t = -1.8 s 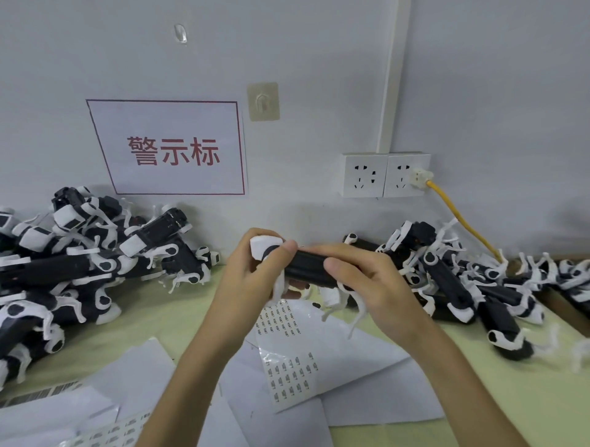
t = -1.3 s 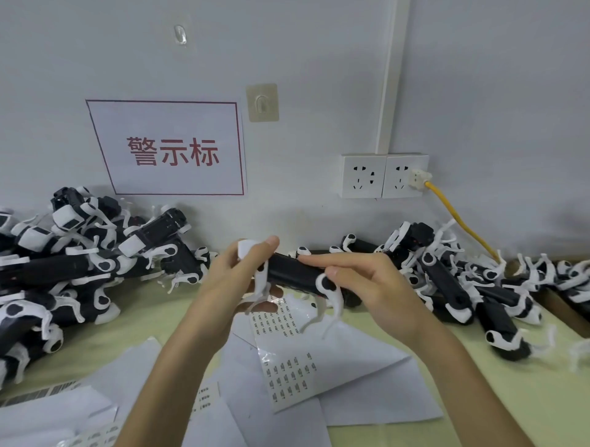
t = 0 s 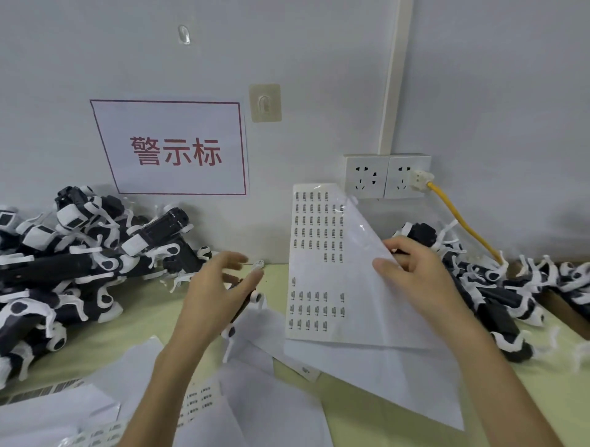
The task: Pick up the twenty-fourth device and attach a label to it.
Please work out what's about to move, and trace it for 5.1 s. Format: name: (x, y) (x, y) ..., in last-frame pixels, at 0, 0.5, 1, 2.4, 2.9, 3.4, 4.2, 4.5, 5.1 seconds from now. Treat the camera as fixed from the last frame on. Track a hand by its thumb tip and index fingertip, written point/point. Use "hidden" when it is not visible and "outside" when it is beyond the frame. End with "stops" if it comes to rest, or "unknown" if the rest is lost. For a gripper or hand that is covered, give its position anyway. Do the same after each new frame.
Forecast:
black and white robot dog toy: (242, 304) (222, 306) (222, 306) (222, 306) (222, 306) (222, 306) (249, 288) (234, 299) (257, 274)
white sheet of small labels: (350, 281) (328, 331) (330, 334) (366, 368) stops
small white label sticker: hidden hidden hidden (322, 243) (301, 249) (313, 264) (318, 272) (318, 268) (323, 257)
left hand: (261, 269)/(250, 262) (296, 284)/(296, 302) (299, 275)/(313, 293) (322, 258)/(329, 262) (295, 247)/(304, 256) (311, 268)/(311, 275) (273, 278)/(269, 257) (236, 315)/(226, 304) (268, 275)/(264, 264)
right hand: (376, 262)/(371, 256) (307, 290)/(300, 275) (305, 290)/(302, 286) (355, 245)/(322, 243) (335, 258)/(310, 255) (316, 267)/(313, 262) (320, 274)/(322, 279) (321, 270)/(322, 274) (323, 261)/(326, 263)

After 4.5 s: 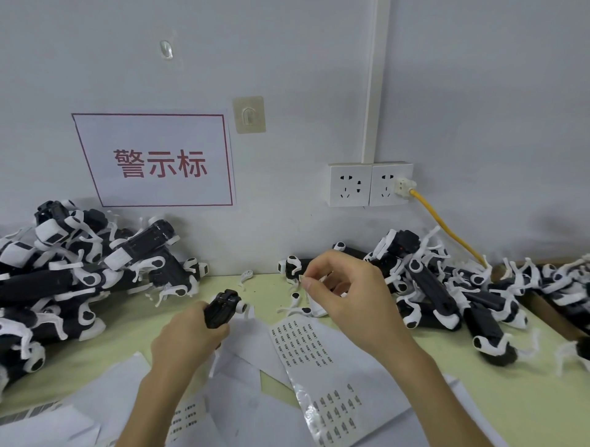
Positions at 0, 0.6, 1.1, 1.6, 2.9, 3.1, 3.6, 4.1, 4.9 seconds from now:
black and white robot dog toy: (219, 312) (240, 286) (283, 276) (291, 270) (293, 268) (294, 268) (307, 276) (304, 282) (295, 272)
small white label sticker: (301, 278) (305, 268) (311, 255) (310, 257) (311, 260) (313, 261) (313, 265) (312, 270) hidden
left hand: (222, 328)/(212, 317) (253, 286)/(249, 275) (296, 278)/(305, 267) (308, 284)/(303, 256) (309, 284)/(303, 256) (309, 286)/(303, 255) (321, 288)/(324, 257) (322, 273)/(322, 274) (309, 271)/(307, 262)
right hand: (304, 280)/(305, 285) (305, 272)/(308, 273) (311, 257)/(312, 263) (310, 255)/(307, 261) (313, 258)/(312, 263) (312, 257)/(317, 269) (314, 255)/(326, 277) (322, 267)/(332, 286) (307, 270)/(314, 283)

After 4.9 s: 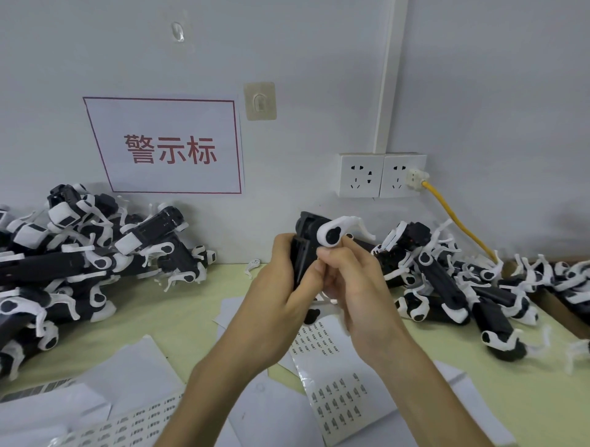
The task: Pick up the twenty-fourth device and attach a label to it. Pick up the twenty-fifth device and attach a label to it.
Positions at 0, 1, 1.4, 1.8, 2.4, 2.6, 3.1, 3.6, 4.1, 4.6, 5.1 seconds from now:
black and white robot dog toy: (308, 258) (290, 270) (321, 315) (337, 315) hidden hidden hidden hidden hidden hidden hidden
black and white robot dog toy: (152, 229) (152, 229) (152, 229) (152, 229) (152, 229) (152, 229) (157, 223) (199, 242) (278, 324) (317, 401) (307, 440)
left hand: (322, 258)/(318, 249) (299, 251)/(302, 267) (320, 314)/(328, 318) (285, 272)/(298, 287) (233, 261)/(232, 258) (188, 249)/(165, 235) (174, 245)/(141, 226) (214, 253)/(198, 245) (282, 281)/(305, 301) (269, 321)/(304, 344) (280, 346)/(280, 387)
right hand: (318, 258)/(326, 271) (314, 292)/(327, 296) (339, 290)/(322, 261) (363, 306)/(349, 308) (525, 226)/(486, 208) (498, 223)/(463, 210) (466, 229)/(446, 221) (445, 223)/(427, 217) (356, 276)/(344, 269) (329, 363)/(328, 353) (331, 390)/(300, 363)

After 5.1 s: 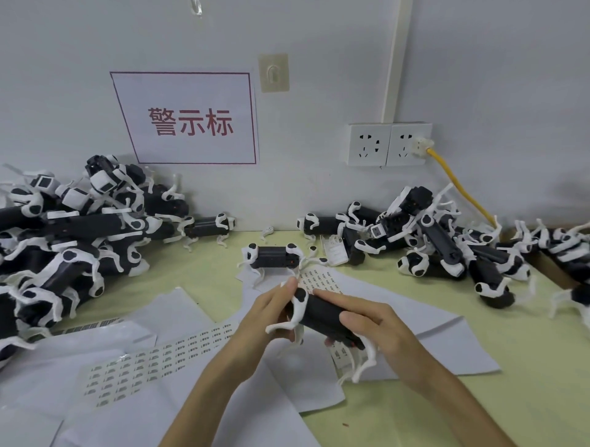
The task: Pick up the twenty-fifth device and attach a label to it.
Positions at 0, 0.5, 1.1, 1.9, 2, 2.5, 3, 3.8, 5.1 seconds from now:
black and white robot dog toy: (324, 319) (283, 276) (278, 289) (274, 304) stops
white sheet of small labels: (373, 304) (373, 304) (383, 279) (346, 285) (339, 283) (319, 302) (320, 297) (397, 397) (397, 397)
small white label sticker: hidden hidden hidden hidden hidden hidden hidden (347, 276) (333, 305)
left hand: (299, 278)/(298, 315) (251, 263)/(267, 272) (253, 290)/(264, 275) (326, 301)/(327, 294) (322, 298)/(320, 291) (319, 296)/(323, 289) (321, 297)/(327, 286) (348, 305)/(342, 289) (318, 306)/(326, 298)
right hand: (340, 314)/(314, 293) (378, 306)/(381, 264) (438, 273)/(432, 267) (385, 280)/(393, 245) (362, 291)/(374, 245) (332, 311)/(333, 291) (341, 305)/(342, 303) (386, 272)/(345, 277) (343, 308)/(342, 310)

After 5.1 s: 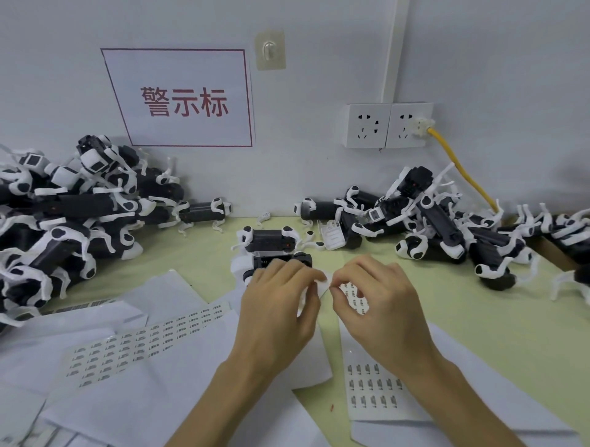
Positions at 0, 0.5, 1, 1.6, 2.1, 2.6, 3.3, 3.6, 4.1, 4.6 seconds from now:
black and white robot dog toy: (269, 265) (279, 270) (306, 277) (316, 295) (320, 302) (322, 305) (319, 305) (317, 305) (319, 309) (320, 320)
left hand: (312, 283)/(320, 275) (278, 283)/(265, 259) (326, 280)/(326, 280) (341, 295)/(341, 295) (346, 298)/(343, 304) (345, 304)/(343, 306) (346, 307)/(343, 307) (346, 306)/(344, 305) (350, 312)/(343, 310) (353, 319)/(353, 314)
right hand: (339, 285)/(337, 286) (334, 285)/(328, 284) (336, 276)/(337, 280) (332, 281)/(334, 285) (331, 280)/(332, 286) (334, 279)/(332, 286) (334, 280)/(333, 286) (333, 280)/(334, 287) (333, 284)/(362, 292) (330, 296)/(345, 306)

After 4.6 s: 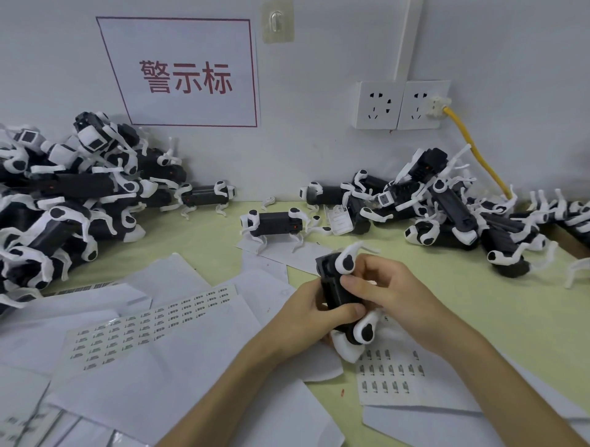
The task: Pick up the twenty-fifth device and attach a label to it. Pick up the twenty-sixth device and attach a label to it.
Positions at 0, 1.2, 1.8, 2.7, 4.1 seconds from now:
black and white robot dog toy: (343, 302) (341, 304) (331, 299) hidden hidden
black and white robot dog toy: (274, 223) (274, 223) (274, 223) (274, 223) (303, 237)
left hand: (365, 303)/(365, 299) (361, 305)/(364, 302) (352, 267)/(364, 300) (299, 244)/(330, 264) (274, 234)/(310, 239)
right hand: (342, 280)/(356, 290) (346, 291)/(371, 297) (367, 255)/(351, 236) (557, 207)/(491, 197) (331, 259)/(339, 251)

